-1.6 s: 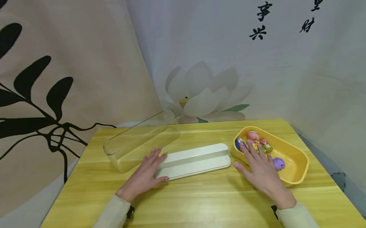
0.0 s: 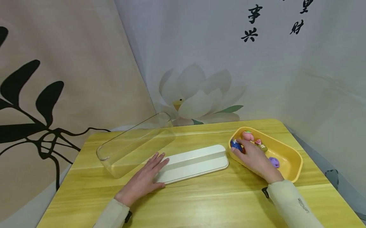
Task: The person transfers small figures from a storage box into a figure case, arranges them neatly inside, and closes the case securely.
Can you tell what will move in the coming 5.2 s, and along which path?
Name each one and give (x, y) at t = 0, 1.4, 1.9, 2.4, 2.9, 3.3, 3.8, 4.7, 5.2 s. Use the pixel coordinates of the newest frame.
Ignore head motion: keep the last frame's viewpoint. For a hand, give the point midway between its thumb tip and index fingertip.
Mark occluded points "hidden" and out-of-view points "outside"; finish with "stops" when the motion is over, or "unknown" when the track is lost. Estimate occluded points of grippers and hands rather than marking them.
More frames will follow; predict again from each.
blue Stitch figure: (237, 146) (245, 143) (239, 146) (219, 152) (199, 158) (186, 163) (181, 169) (177, 170) (174, 170)
right hand: (230, 144) (240, 142) (235, 144) (217, 151) (197, 158) (184, 162) (177, 169) (174, 169) (171, 171)

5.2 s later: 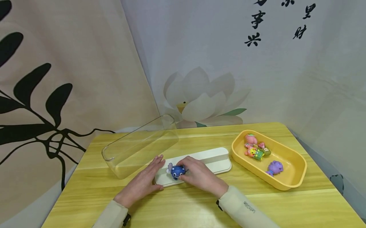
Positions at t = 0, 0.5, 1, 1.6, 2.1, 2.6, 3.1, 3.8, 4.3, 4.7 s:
blue Stitch figure: (177, 171) (169, 174) stops
right hand: (174, 172) (166, 174) (166, 168) (187, 164) (230, 159) (252, 152) (251, 148) (246, 146) (247, 152) (244, 152)

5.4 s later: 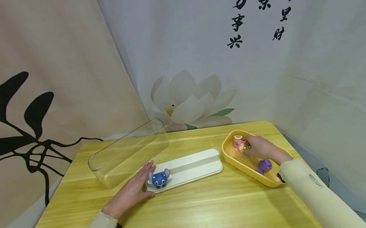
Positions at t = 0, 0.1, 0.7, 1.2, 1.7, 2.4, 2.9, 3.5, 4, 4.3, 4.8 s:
pink, yellow and green figure: (242, 147) (243, 146) (239, 149) (226, 157) (209, 162) (186, 169) (180, 172) (178, 174) stops
right hand: (238, 147) (239, 147) (235, 149) (221, 157) (203, 161) (180, 168) (174, 173) stops

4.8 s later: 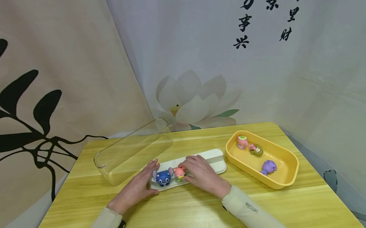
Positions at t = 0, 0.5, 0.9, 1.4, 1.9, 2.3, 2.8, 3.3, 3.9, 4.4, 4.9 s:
right hand: (177, 173) (190, 166) (222, 158) (253, 159) (263, 163) (263, 165) (261, 167) (257, 164) (256, 167) (256, 167) (259, 164)

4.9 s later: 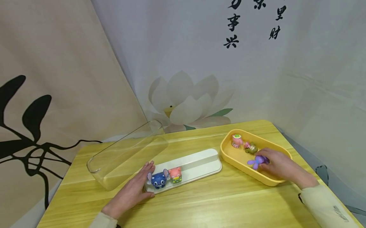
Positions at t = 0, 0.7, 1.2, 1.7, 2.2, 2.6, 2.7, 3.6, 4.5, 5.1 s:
purple rabbit figure: (259, 161) (255, 153) (242, 153) (226, 155) (215, 154) (209, 155) (207, 157) (196, 164) (189, 170) (189, 170)
right hand: (253, 162) (249, 153) (237, 154) (221, 155) (212, 155) (206, 155) (204, 156) (190, 163) (185, 168) (186, 167)

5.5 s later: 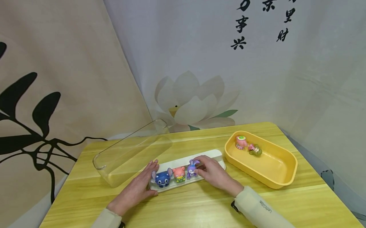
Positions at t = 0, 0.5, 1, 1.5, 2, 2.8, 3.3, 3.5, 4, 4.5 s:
right hand: (190, 166) (201, 160) (228, 153) (247, 149) (253, 147) (250, 149) (248, 153) (249, 153) (252, 148) (251, 152)

